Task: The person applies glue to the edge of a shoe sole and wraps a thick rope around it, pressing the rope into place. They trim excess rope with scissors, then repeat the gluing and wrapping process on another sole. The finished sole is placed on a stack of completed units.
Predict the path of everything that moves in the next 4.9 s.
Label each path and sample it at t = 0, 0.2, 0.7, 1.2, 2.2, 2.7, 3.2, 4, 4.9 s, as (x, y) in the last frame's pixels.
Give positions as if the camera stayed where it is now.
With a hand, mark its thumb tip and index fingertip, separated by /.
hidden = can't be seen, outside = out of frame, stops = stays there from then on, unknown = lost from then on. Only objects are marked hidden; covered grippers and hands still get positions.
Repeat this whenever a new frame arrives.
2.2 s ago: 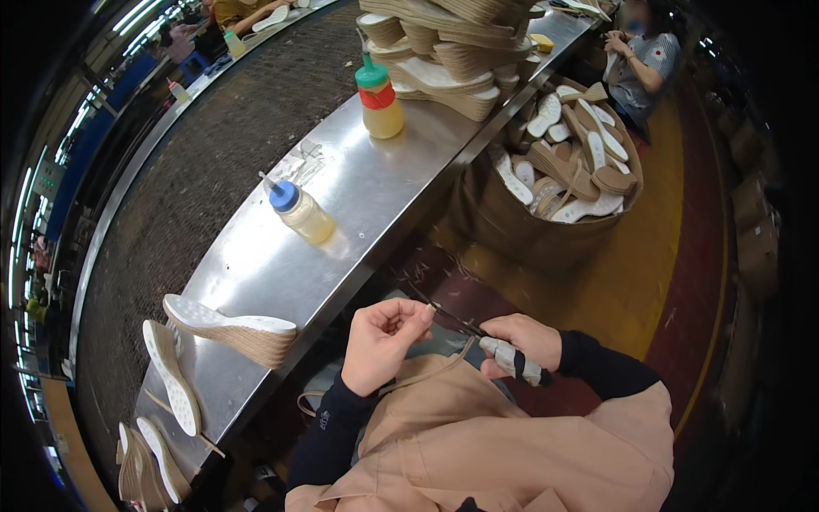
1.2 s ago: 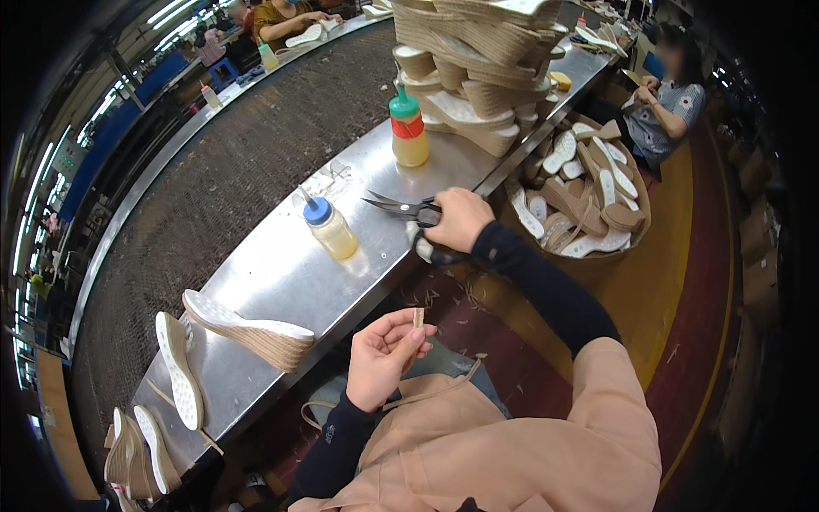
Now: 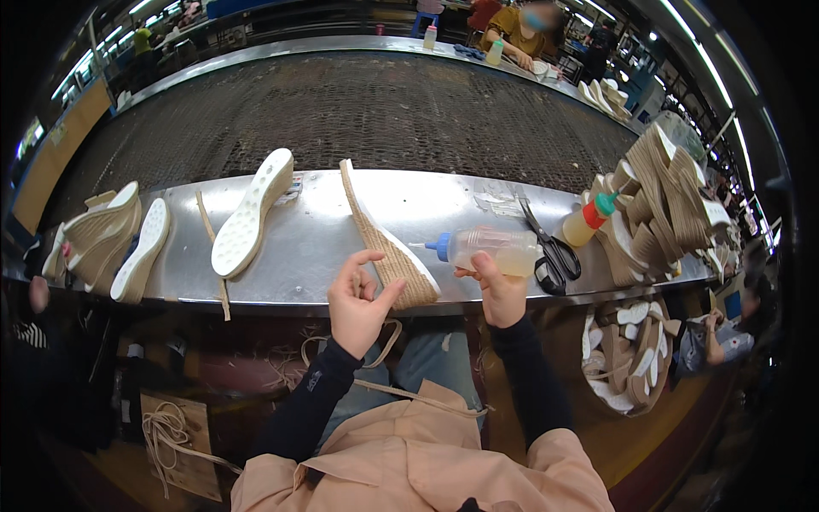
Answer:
glue bottle with blue cap: (489, 251) (479, 252) (470, 209) (458, 186) (589, 272) (592, 279) (595, 286) (586, 289) (546, 208)
braided jute rope strip: (371, 365) (375, 365) (374, 363) (373, 362) (341, 368) (345, 370) (343, 369) (343, 368) (408, 371)
left hand: (402, 281)/(383, 259) (407, 280)/(393, 260) (406, 282)/(392, 261) (405, 282)/(391, 261) (462, 357)/(470, 353) (466, 367)/(474, 364) (464, 372)/(472, 365) (470, 384)/(477, 375) (418, 353)/(422, 325)
right hand: (473, 256)/(477, 232) (462, 254)/(468, 236) (448, 207)/(454, 211) (442, 185)/(455, 196) (615, 275)/(573, 241) (609, 286)/(573, 248) (609, 293)/(575, 265) (598, 312)/(576, 243) (524, 201)/(530, 201)

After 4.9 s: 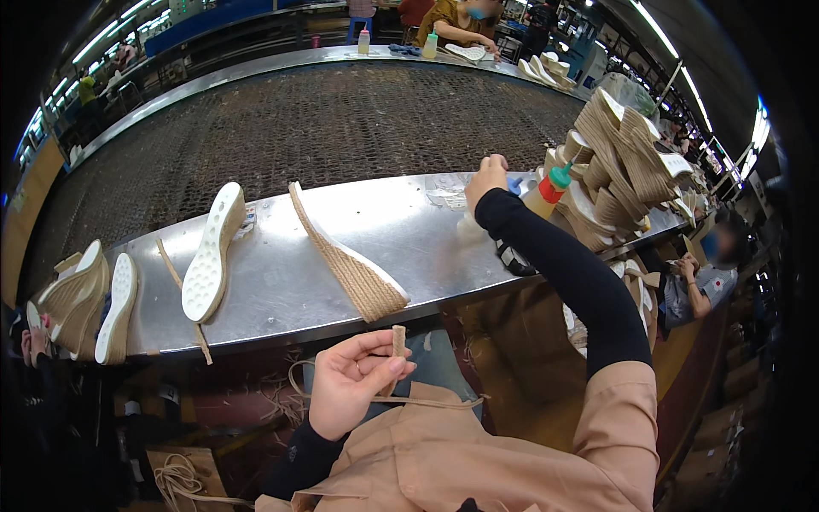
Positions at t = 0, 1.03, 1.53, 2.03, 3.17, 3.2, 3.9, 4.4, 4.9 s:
glue bottle with blue cap: (502, 192) (483, 193) (460, 217) (477, 202) stops
braided jute rope strip: (392, 381) (368, 358) (358, 364) (350, 366) (329, 326) (329, 327) (341, 325) stops
left hand: (397, 362)/(396, 334) (370, 311)/(352, 290) (360, 320)/(343, 299) (354, 314)/(335, 292) (313, 245)/(305, 191) (313, 245)/(305, 191) (320, 248)/(306, 189) stops
right hand: (479, 189)/(485, 188) (459, 230)/(453, 220) (473, 235)/(474, 218) (426, 243)/(421, 233) (363, 245)/(364, 247) (360, 245)/(362, 248) (352, 247)/(356, 251) stops

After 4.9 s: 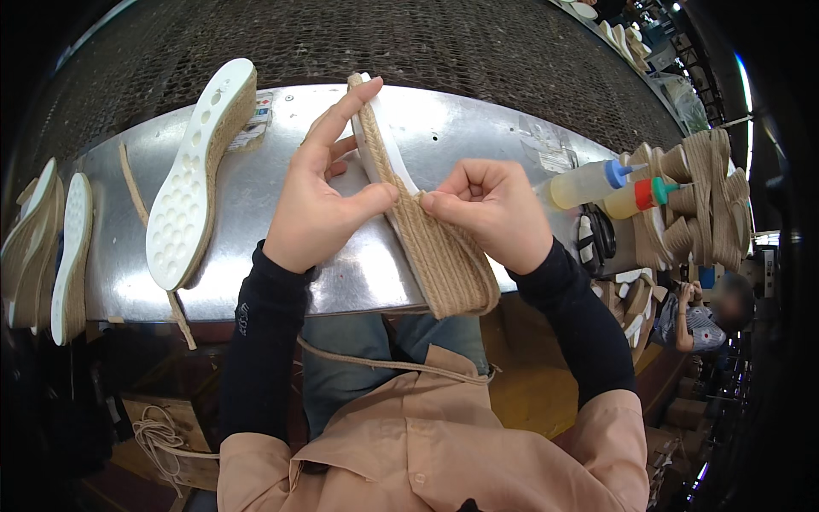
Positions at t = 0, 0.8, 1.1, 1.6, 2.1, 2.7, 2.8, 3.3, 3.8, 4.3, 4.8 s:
rope-wrapped wedge sole: (412, 215) (415, 214) (415, 213) (411, 230) (411, 224) (417, 225) (419, 221) (411, 244) (410, 329) (418, 395) (398, 205)
braided jute rope strip: (397, 316) (406, 312) (407, 311) (400, 326) (503, 316) (504, 317) (504, 314) (392, 375) (432, 387) (482, 406) (410, 339)
left hand: (389, 192)/(373, 86) (391, 193)/(374, 84) (392, 192)/(375, 86) (387, 214)/(366, 101) (444, 235)/(365, 107) (445, 232)/(355, 103) (446, 231)/(360, 104) (444, 273)/(324, 132) (450, 358)/(451, 251) (449, 366)/(495, 304) (430, 215)/(372, 148)
right hand: (425, 199)/(437, 207) (443, 210)/(444, 208) (437, 208)/(443, 210) (458, 251)/(461, 235) (463, 242)/(468, 244) (458, 243)/(465, 241) (465, 245)/(469, 243) (458, 292)/(461, 273) (479, 338)/(490, 327) (494, 364)/(521, 356) (467, 257)/(458, 251)

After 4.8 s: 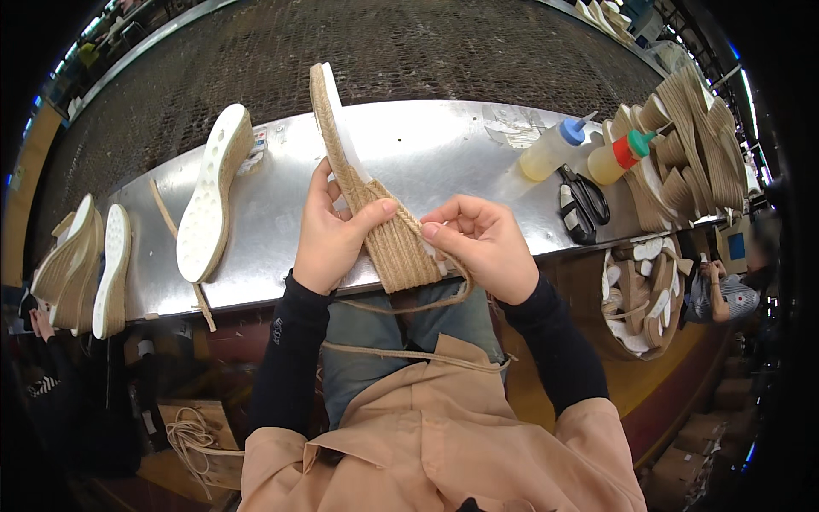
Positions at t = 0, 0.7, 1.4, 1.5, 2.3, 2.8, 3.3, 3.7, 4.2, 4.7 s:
braided jute rope strip: (390, 311) (395, 306) (403, 303) (403, 303) (403, 304) (408, 316) (407, 320) (405, 319) (413, 322) (417, 323)
left hand: (391, 200)/(344, 157) (408, 222)/(347, 161) (413, 220)/(350, 156) (412, 220)/(356, 159) (426, 241)/(349, 152) (421, 232)/(350, 150) (416, 233)/(349, 152) (420, 234)/(346, 152) (431, 251)/(351, 182) (430, 241)/(342, 172)
right hand: (427, 230)/(423, 228) (427, 231)/(427, 236) (443, 250)/(445, 253) (442, 252)/(445, 255) (438, 251)/(445, 253) (453, 262)/(452, 263) (446, 263)/(448, 266) (437, 257)/(448, 265) (443, 256)/(445, 258) (448, 273)/(443, 264)

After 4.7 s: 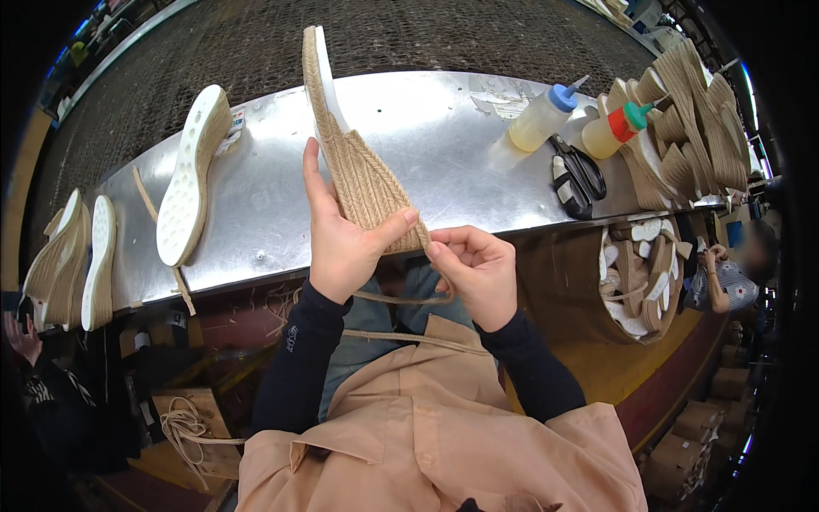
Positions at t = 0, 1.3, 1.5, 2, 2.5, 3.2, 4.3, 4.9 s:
rope-wrapped wedge sole: (353, 160) (336, 181) (342, 187) (231, 204) (357, 203) (445, 221) (315, 184) (283, 248)
braided jute rope strip: (399, 301) (400, 299) (401, 299) (361, 380) (405, 317) (537, 262) (372, 327) (378, 336)
left hand: (411, 212)/(318, 145) (378, 195)/(338, 153) (377, 195)/(352, 159) (327, 339)/(289, 142) (342, 208)/(388, 177) (464, 293)/(457, 170) (322, 320)/(271, 77) (372, 294)/(242, 135)
right hand: (431, 246)/(427, 238) (446, 248)/(439, 233) (444, 253)/(440, 240) (409, 339)/(420, 320) (453, 262)/(460, 245) (546, 171)/(517, 172) (407, 115)/(396, 105) (356, 240)/(359, 210)

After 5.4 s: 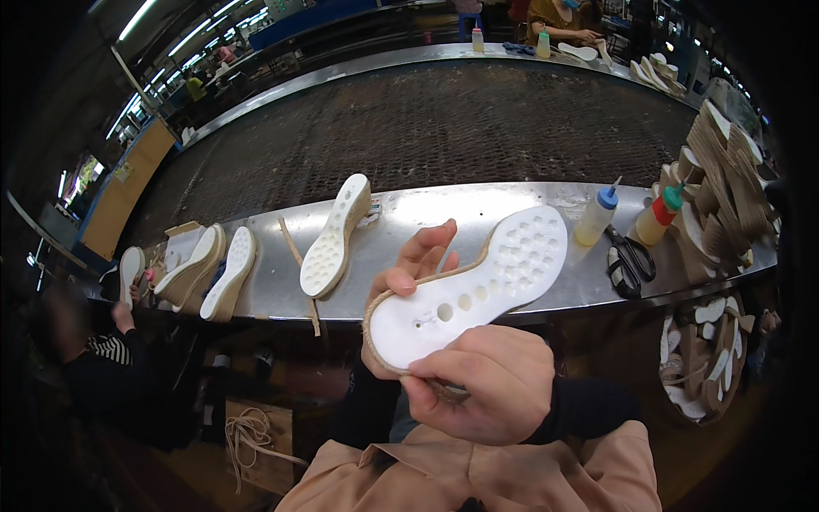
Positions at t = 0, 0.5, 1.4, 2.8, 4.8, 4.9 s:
rope-wrapped wedge sole: (467, 288) (437, 250) (442, 239) (439, 237) (434, 241) (434, 242)
braided jute rope strip: (448, 390) (453, 337) (455, 330) (447, 331) (448, 342) (448, 342)
left hand: (409, 310)/(406, 303) (457, 266)/(441, 180) (449, 244)/(442, 163) (440, 240)/(435, 155) (450, 226)/(420, 168) (451, 226)/(421, 168)
right hand: (413, 371)/(422, 363) (485, 224)/(477, 213) (482, 220)/(478, 219) (473, 252)/(474, 252) (481, 246)/(482, 257) (483, 244)/(483, 256)

